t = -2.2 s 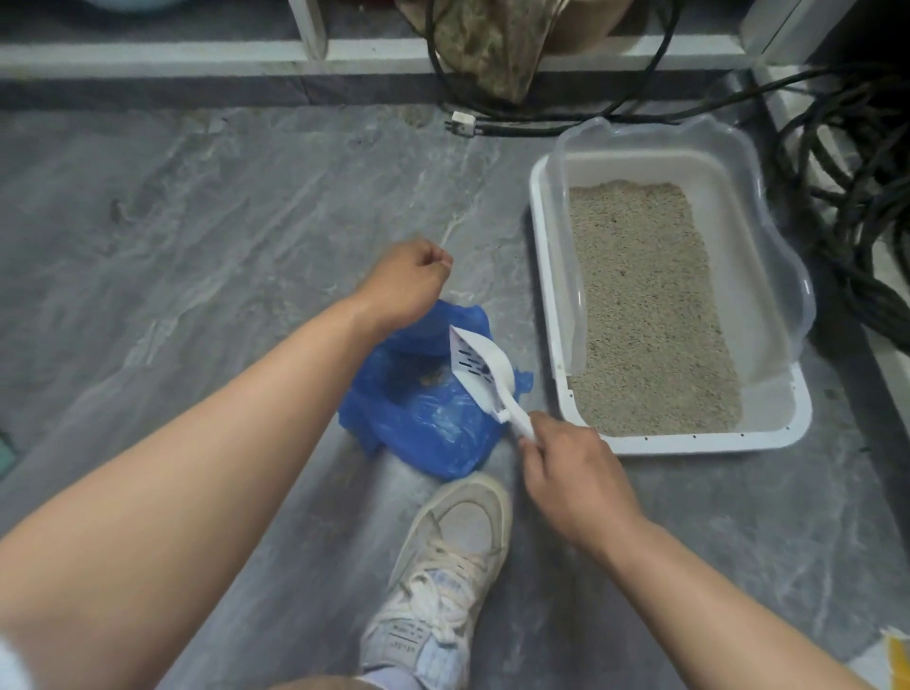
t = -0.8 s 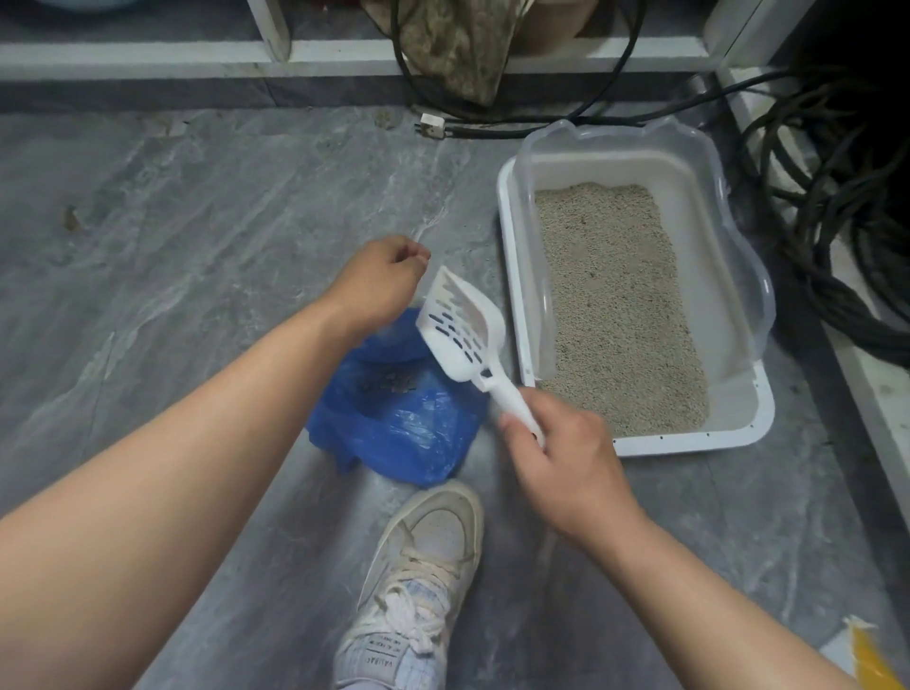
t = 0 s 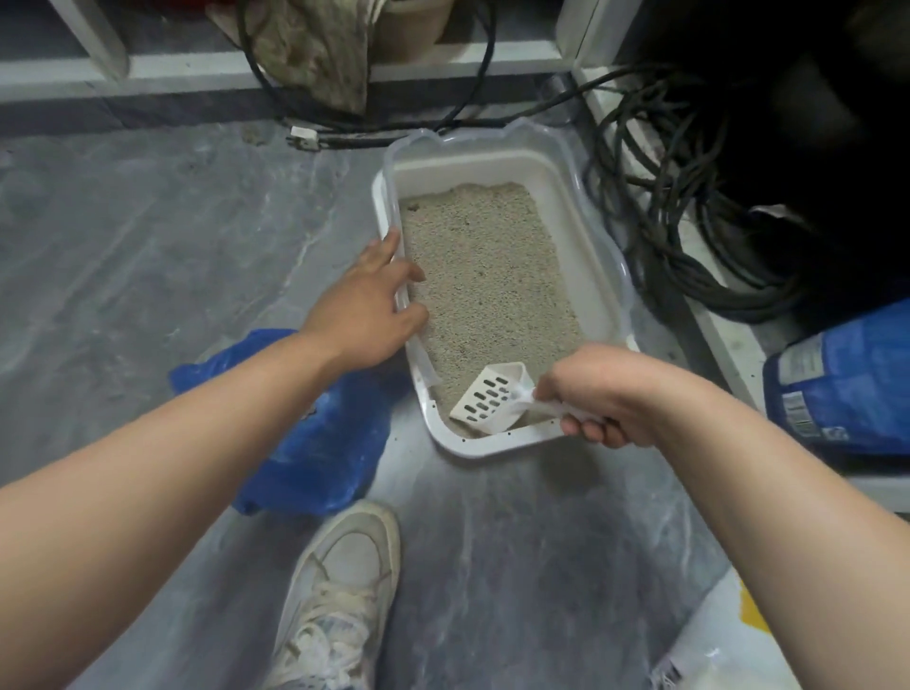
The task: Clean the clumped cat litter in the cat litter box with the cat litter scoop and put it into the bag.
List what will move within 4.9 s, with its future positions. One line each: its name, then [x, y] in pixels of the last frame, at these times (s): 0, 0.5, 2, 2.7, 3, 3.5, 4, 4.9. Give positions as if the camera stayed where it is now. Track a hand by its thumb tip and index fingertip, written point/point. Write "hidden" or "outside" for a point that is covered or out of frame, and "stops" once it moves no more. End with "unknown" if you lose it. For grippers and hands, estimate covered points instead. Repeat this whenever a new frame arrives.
white slotted litter scoop: [508, 400] [517, 381] [562, 358] [500, 356] [470, 326] [441, 257] [443, 229] [438, 234]
left hand: [421, 308]/[425, 274] [415, 307]/[422, 273] [417, 305]/[423, 273] [437, 272]/[414, 217] [423, 248]/[402, 196] [419, 251]/[400, 199] stops
right hand: [545, 392]/[551, 418] [557, 379]/[551, 398] [610, 345]/[610, 372] [530, 366]/[523, 382] [492, 341]/[484, 354] [454, 269]/[442, 285] [453, 246]/[446, 261] [451, 243]/[445, 277]

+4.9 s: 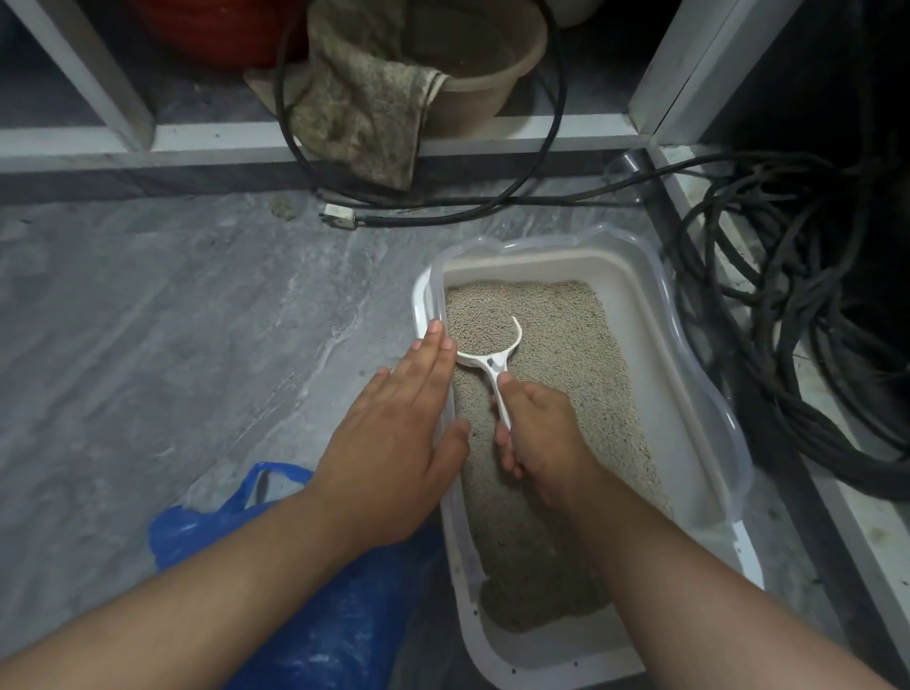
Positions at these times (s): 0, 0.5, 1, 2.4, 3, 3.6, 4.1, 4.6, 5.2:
white slotted litter scoop: [489, 359] [487, 356] [484, 356] [532, 384] [534, 408] [522, 395] [408, 472] [385, 486] [397, 483]
blue plastic bag: [320, 600] [320, 600] [320, 600] [320, 600] [320, 600] [320, 600] [293, 588] stops
left hand: [464, 418]/[449, 333] [461, 420]/[445, 336] [461, 421]/[445, 335] [472, 424]/[449, 335] [489, 480]/[457, 388] [350, 528]/[345, 411] [240, 571]/[233, 469] [230, 553]/[242, 480] [218, 559]/[235, 488]
right hand: [505, 373]/[494, 410] [503, 376]/[491, 411] [503, 376]/[488, 408] [590, 488]/[577, 528] [608, 561]/[596, 599] [604, 618]/[572, 624] outside outside outside

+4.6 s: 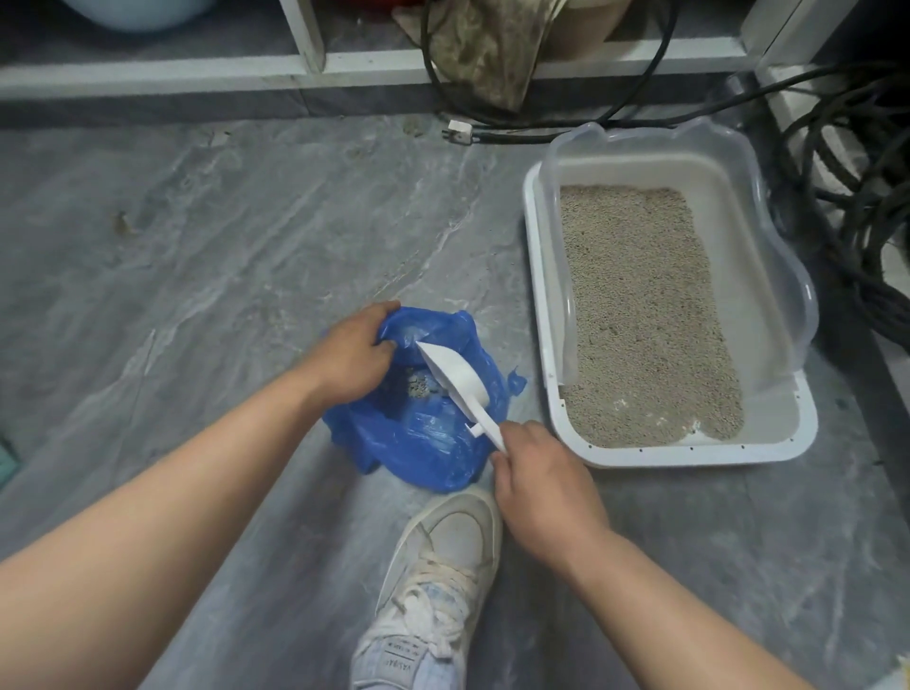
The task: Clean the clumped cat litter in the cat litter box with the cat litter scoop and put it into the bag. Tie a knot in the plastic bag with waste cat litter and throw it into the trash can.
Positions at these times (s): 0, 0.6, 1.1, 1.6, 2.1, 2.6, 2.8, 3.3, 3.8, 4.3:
white slotted litter scoop: [466, 388] [476, 389] [485, 393] [493, 321] [674, 395] [666, 381] [655, 374] hidden hidden hidden
blue plastic bag: [419, 401] [417, 399] [414, 395] [418, 398] [423, 400] [423, 399] [423, 399] [394, 289] hidden hidden
left hand: [388, 341]/[393, 300] [380, 342]/[389, 305] [367, 341]/[385, 301] [394, 338]/[386, 293] [408, 342]/[400, 300] [389, 337]/[405, 312] [384, 328]/[419, 317] [323, 161]/[371, 154] unknown
right hand: [494, 448]/[498, 442] [505, 448]/[507, 449] [510, 446]/[512, 449] [522, 404]/[514, 398] [667, 430]/[661, 445] [670, 396]/[698, 418] [666, 386]/[714, 394] [429, 229]/[456, 148] unknown

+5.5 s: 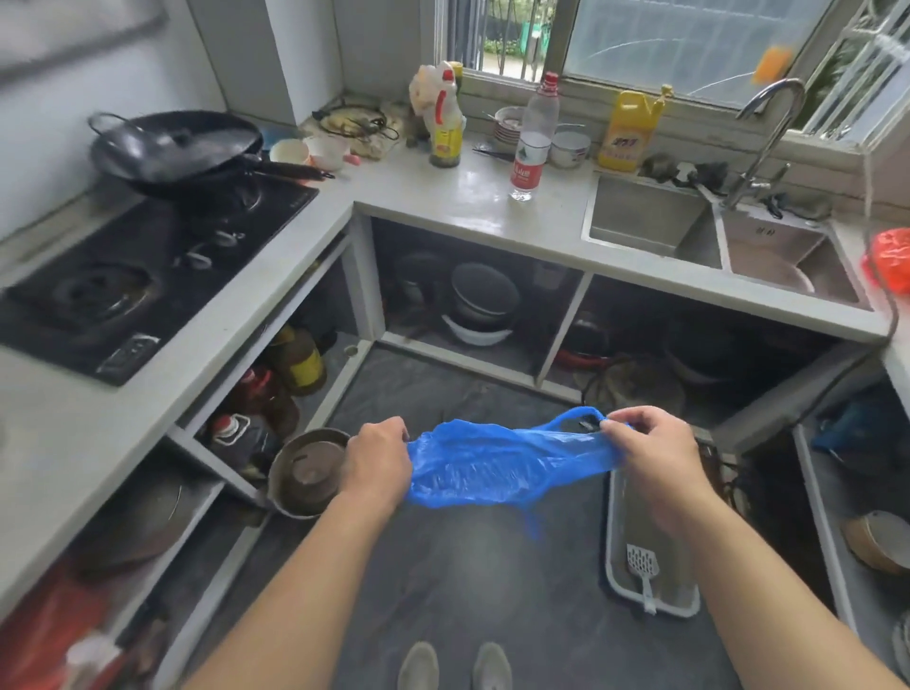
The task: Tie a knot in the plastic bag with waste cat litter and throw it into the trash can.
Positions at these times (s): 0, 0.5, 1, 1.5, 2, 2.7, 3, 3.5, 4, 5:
blue plastic bag: [505, 461] [504, 427] [529, 436] [556, 435] [536, 446] [573, 438] [584, 415] [592, 426] [619, 432] [661, 420]
left hand: [389, 444]/[401, 444] [412, 389]/[424, 394] [425, 450]/[407, 425] [449, 404]/[452, 371] [398, 397]/[404, 402] [491, 374]/[494, 336] [526, 311]/[534, 321] [570, 327]/[590, 334] [642, 350]/[680, 352] [708, 332]/[712, 338]
right hand: [604, 426]/[605, 423] [645, 376]/[645, 355] [658, 374]/[664, 372] [684, 394]/[693, 393] [696, 399]/[700, 385] [707, 386]/[702, 373] [679, 359]/[676, 337] [683, 327]/[687, 305] [685, 314]/[672, 281] [682, 377]/[692, 377]

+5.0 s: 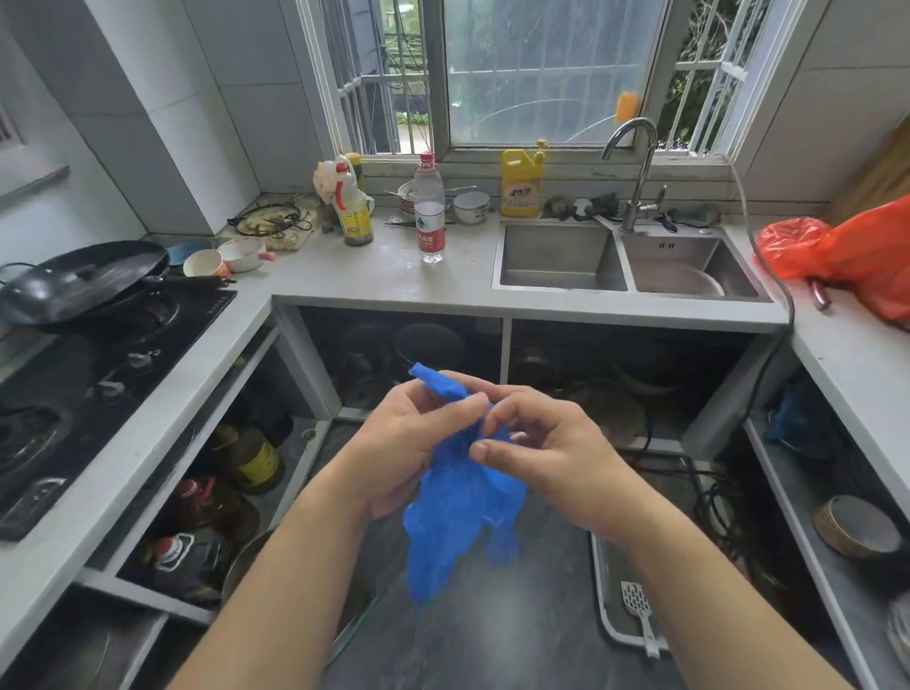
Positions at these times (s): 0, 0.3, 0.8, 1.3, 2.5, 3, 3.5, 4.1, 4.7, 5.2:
blue plastic bag: [458, 498] [474, 494] [474, 513] [462, 475] [429, 511] [325, 523] [148, 592] outside outside outside
left hand: [484, 400]/[503, 402] [472, 434]/[479, 395] [477, 419]/[467, 403] [436, 407]/[444, 413] [416, 428]/[416, 434] [266, 446]/[280, 428] [157, 557]/[138, 560] outside outside outside
right hand: [474, 449]/[485, 446] [488, 441]/[499, 409] [488, 422]/[476, 429] [490, 415]/[487, 436] [474, 445]/[485, 466] [276, 451]/[290, 463] [67, 457]/[68, 467] outside outside outside

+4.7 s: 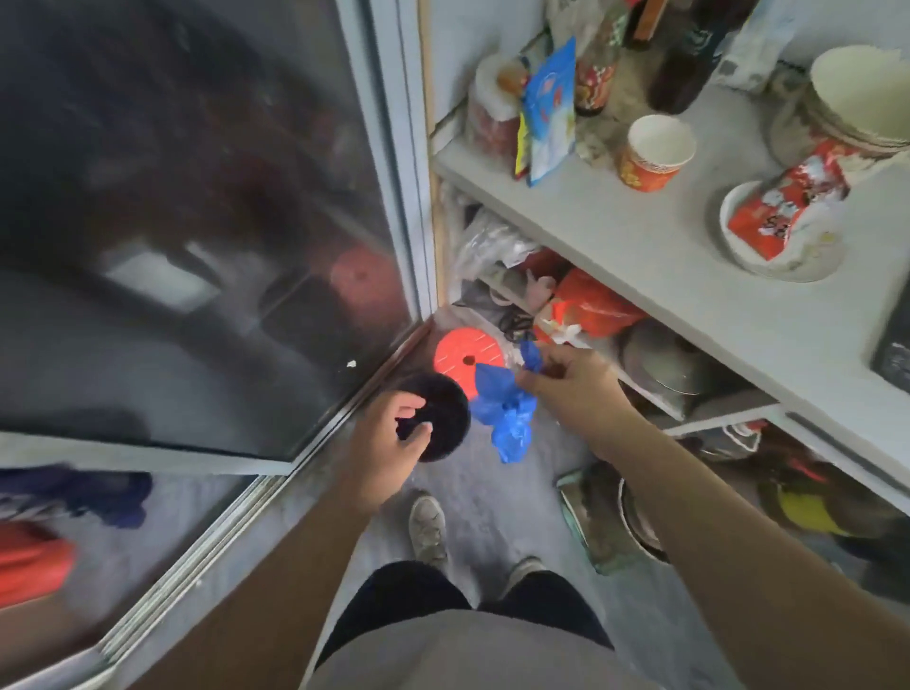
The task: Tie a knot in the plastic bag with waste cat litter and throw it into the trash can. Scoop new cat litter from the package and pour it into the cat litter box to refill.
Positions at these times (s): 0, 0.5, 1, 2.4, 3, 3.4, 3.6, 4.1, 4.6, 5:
blue plastic bag: [506, 407] [446, 409] [420, 403] [432, 416] [432, 416] [432, 416] [432, 416] hidden hidden hidden
left hand: [427, 428]/[422, 406] [358, 422]/[359, 413] [349, 420]/[353, 414] [397, 428]/[392, 418] [454, 429]/[467, 414] [467, 628]/[495, 607] outside outside outside outside
right hand: [518, 375]/[537, 386] [472, 398]/[468, 397] [428, 404]/[425, 404] [467, 436]/[473, 433] [499, 485]/[520, 473] outside outside outside outside outside

